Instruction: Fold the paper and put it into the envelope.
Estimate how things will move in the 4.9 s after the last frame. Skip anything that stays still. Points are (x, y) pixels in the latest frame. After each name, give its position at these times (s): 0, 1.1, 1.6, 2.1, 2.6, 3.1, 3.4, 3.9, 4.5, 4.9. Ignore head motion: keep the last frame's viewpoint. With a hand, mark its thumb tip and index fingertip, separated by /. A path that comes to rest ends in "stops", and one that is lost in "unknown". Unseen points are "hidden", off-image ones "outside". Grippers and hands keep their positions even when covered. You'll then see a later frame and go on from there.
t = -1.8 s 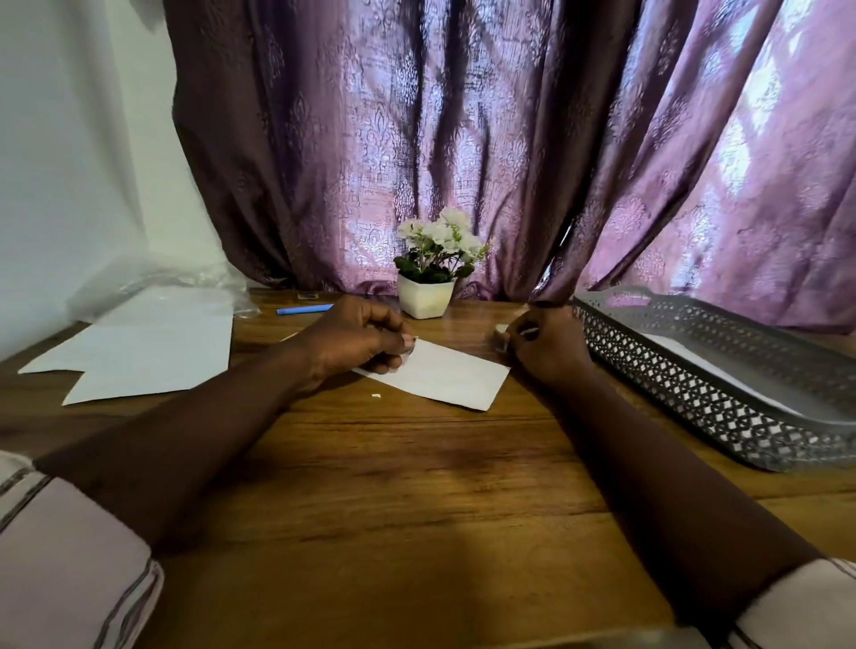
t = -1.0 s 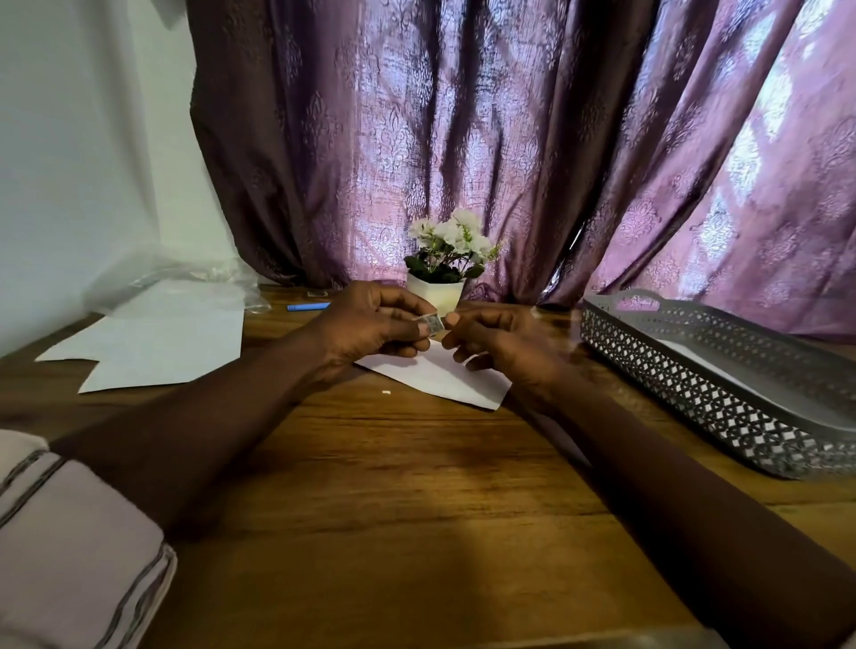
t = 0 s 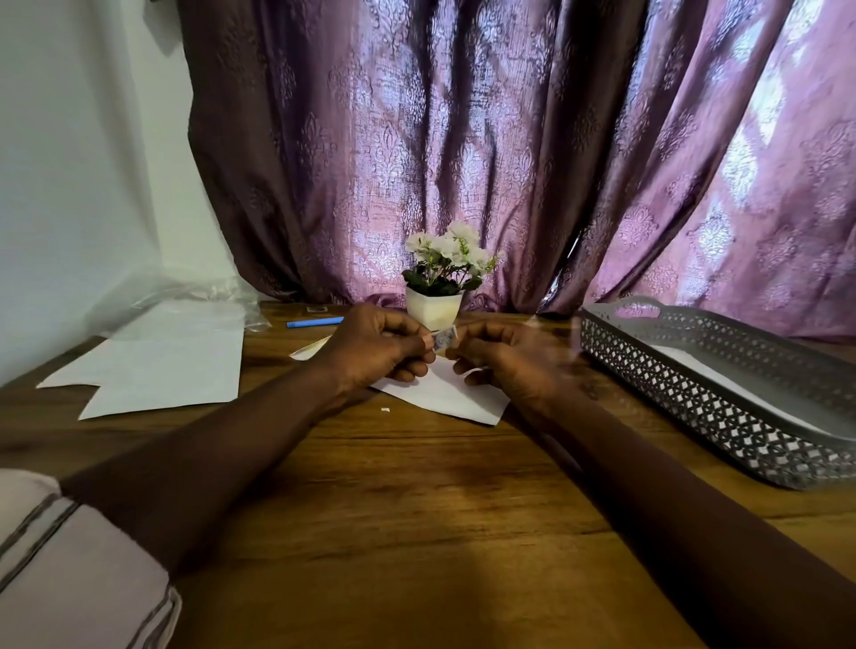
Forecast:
small postage stamp: (444, 339) (454, 334) (462, 328) (545, 320) (515, 318) (524, 325) (521, 326) (516, 335) (488, 363) (506, 359)
left hand: (428, 344)/(429, 342) (424, 331)/(430, 337) (422, 331)/(428, 334) (465, 348)/(468, 348) (484, 332)/(492, 325) (473, 357)/(488, 348) (471, 348)/(476, 345) (463, 341)/(447, 362) (471, 365)/(466, 353) (460, 369)/(471, 360)
right hand: (456, 347)/(450, 345) (444, 338)/(439, 338) (446, 333)/(446, 330) (508, 361)/(533, 321) (480, 361)/(508, 320) (480, 361)/(524, 315) (484, 367)/(522, 319) (504, 342)/(504, 344) (492, 379)/(491, 364) (510, 352)/(508, 354)

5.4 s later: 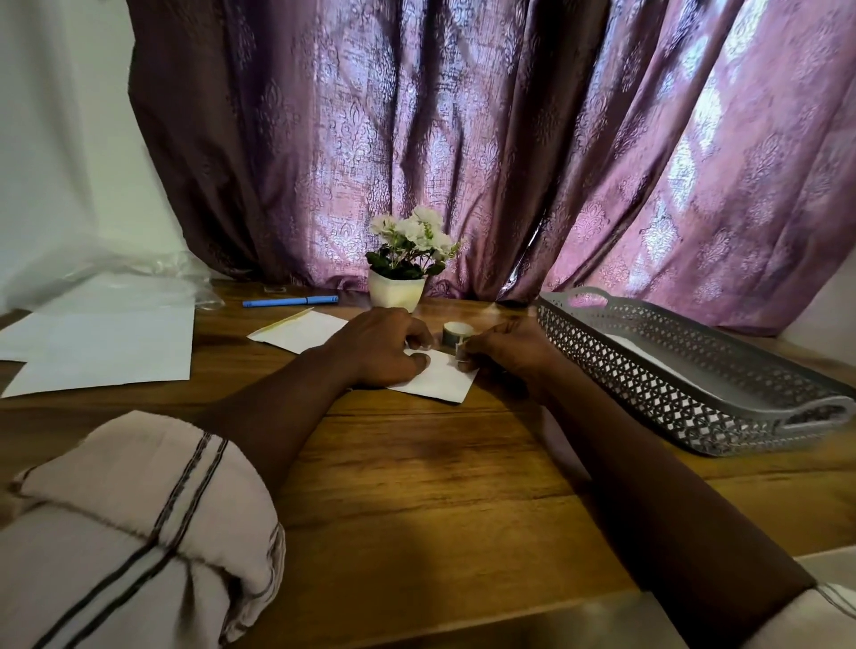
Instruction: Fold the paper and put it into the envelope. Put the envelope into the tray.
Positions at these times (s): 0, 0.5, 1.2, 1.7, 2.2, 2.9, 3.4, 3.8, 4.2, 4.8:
white envelope: (374, 357) (374, 357) (374, 357) (374, 357) (374, 357) (374, 357) (392, 353) (508, 288) (744, 303) (690, 349)
small postage stamp: (464, 356) (464, 357) (468, 364) (465, 362) (462, 368) hidden hidden (611, 333) (826, 306) hidden
left hand: (430, 356)/(433, 339) (429, 357)/(432, 338) (432, 355)/(433, 337) (431, 358)/(432, 342) (431, 358)/(431, 341) (432, 362)/(432, 343) (432, 353)/(428, 324) (521, 433)/(489, 418) (513, 433)/(473, 420) (433, 391)/(410, 372)
right hand: (464, 349)/(466, 350) (462, 352)/(469, 355) (461, 367)/(474, 362) (465, 364)/(471, 359) (466, 365)/(464, 357) (454, 361)/(475, 358) (444, 371)/(466, 341) (574, 320)/(580, 317) (775, 316)/(799, 307) (618, 353)/(625, 317)

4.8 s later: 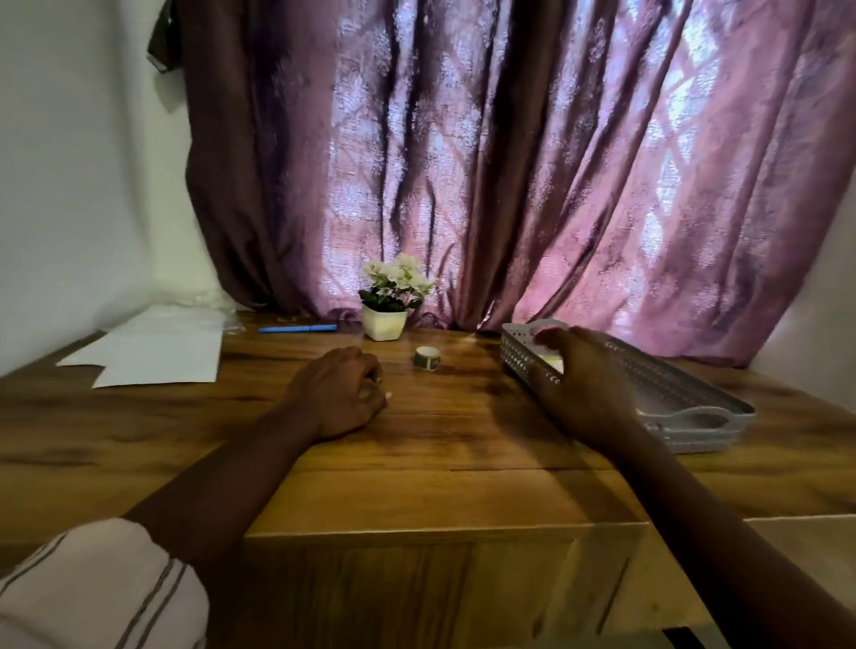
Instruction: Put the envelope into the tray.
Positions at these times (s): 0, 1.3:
blue pen: (298, 328) (309, 308)
left hand: (391, 396)/(377, 382) (295, 317)/(294, 322)
right hand: (526, 368)/(537, 341) (414, 347)/(435, 335)

